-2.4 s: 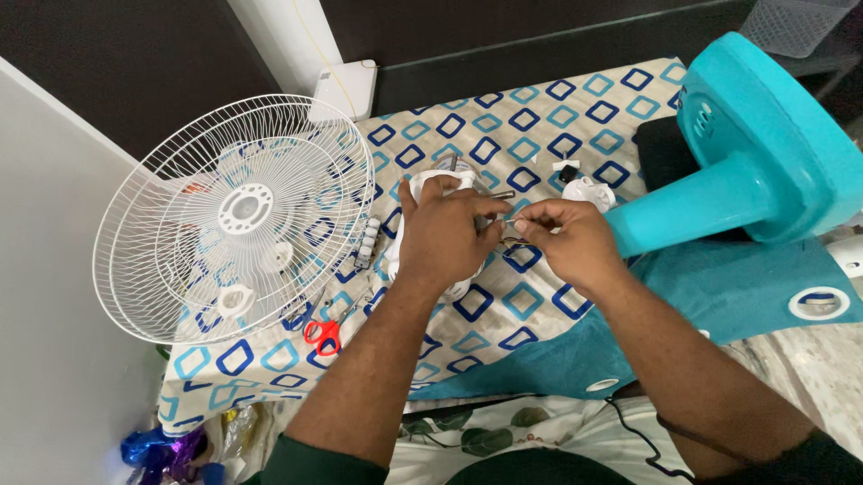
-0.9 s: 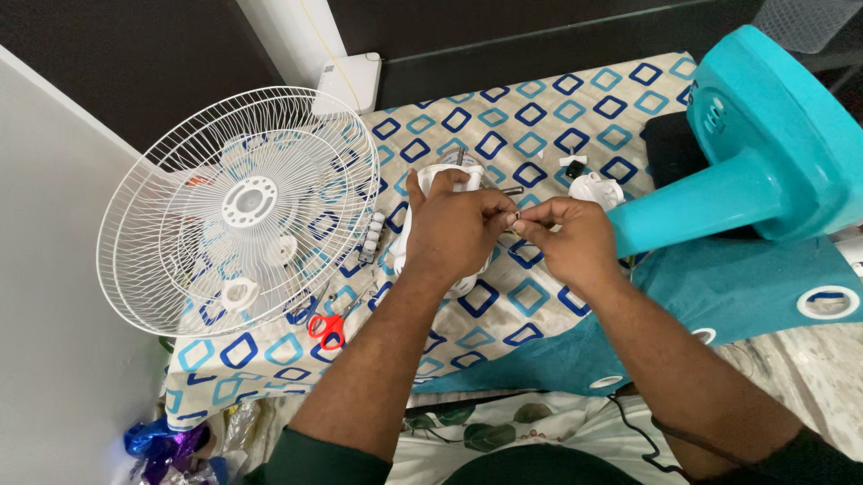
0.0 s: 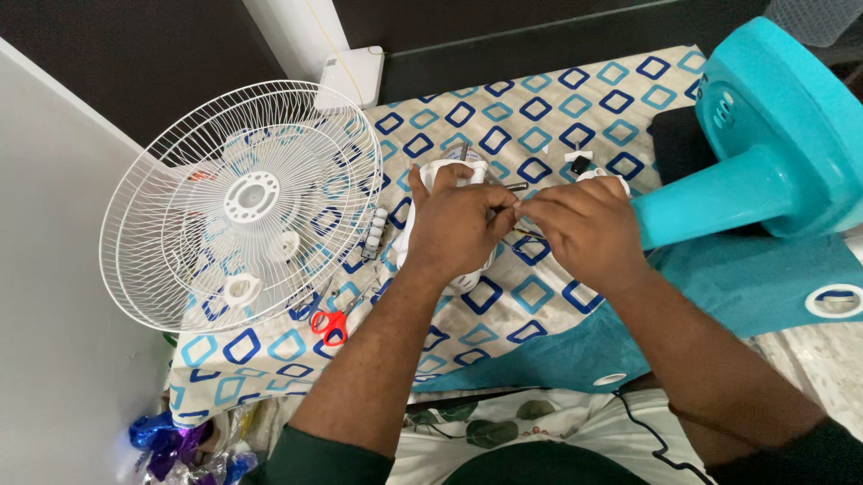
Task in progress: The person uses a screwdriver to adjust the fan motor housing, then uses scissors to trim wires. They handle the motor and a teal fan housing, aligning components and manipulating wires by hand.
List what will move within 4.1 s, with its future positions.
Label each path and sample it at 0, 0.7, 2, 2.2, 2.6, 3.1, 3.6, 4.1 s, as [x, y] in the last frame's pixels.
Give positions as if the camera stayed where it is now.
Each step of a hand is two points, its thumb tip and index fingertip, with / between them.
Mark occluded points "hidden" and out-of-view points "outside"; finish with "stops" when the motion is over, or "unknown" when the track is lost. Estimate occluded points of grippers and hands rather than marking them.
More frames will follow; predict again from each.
right hand: [536, 218]/[528, 206] [526, 223]/[534, 217] [521, 202]/[529, 210] [526, 189]/[537, 205] [534, 218]/[525, 202] [525, 218]/[532, 208] stops

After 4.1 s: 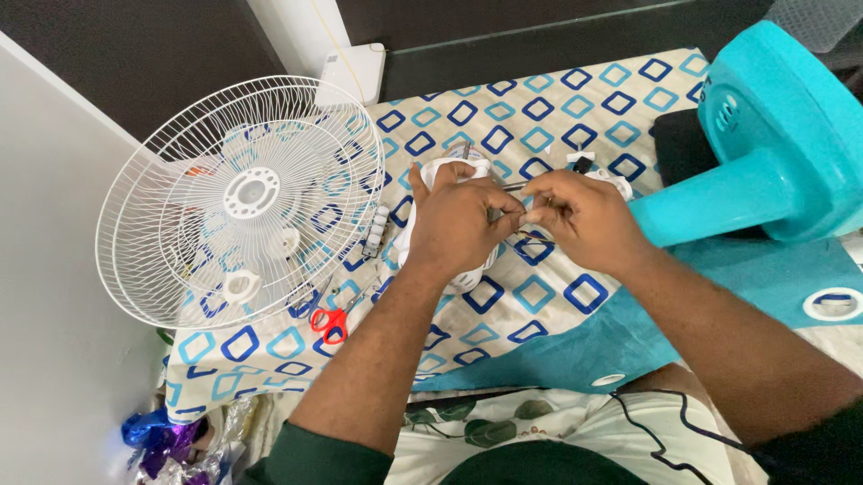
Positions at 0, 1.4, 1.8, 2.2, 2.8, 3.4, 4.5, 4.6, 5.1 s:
left hand: [519, 225]/[520, 221] [521, 224]/[517, 218] [520, 226]/[519, 220] [523, 223]/[517, 216] [520, 225]/[515, 219] [517, 229]/[516, 221] [472, 210]/[502, 179] [474, 211]/[501, 195] [497, 223]/[508, 218]
right hand: [528, 213]/[534, 197] [520, 199]/[529, 209] [546, 174]/[537, 205] [518, 202]/[528, 209] [526, 201]/[532, 213] [515, 193]/[527, 212] [562, 197]/[567, 209] [559, 221]/[568, 223] [529, 256]/[538, 239]

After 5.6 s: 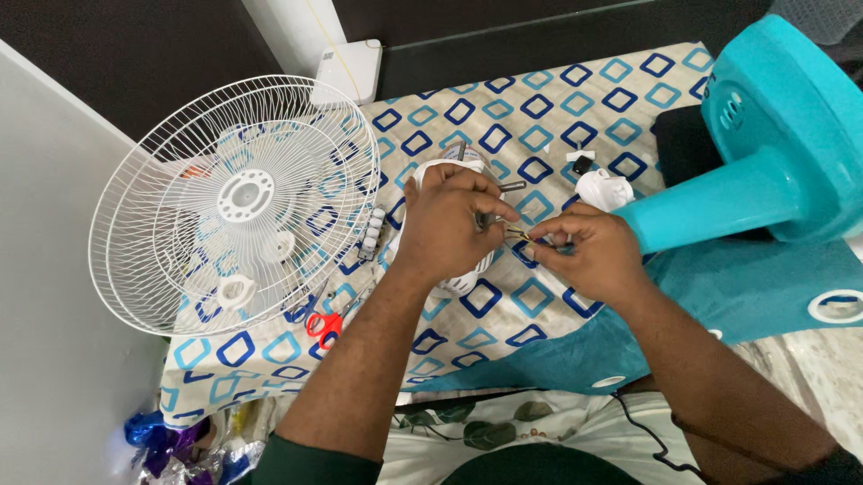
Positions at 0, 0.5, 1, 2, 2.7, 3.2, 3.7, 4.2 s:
left hand: [501, 233]/[513, 223] [507, 234]/[508, 227] [507, 205]/[505, 208] [512, 217]/[514, 210] [518, 217]/[517, 214] [518, 219]/[521, 215] [516, 222]/[513, 223] [519, 229]/[516, 223]
right hand: [528, 254]/[534, 237] [539, 254]/[541, 242] [555, 230]/[549, 213] [528, 220]/[523, 213] [524, 223]/[526, 219] [520, 224]/[529, 223] [532, 225]/[530, 202] [531, 224]/[534, 216]

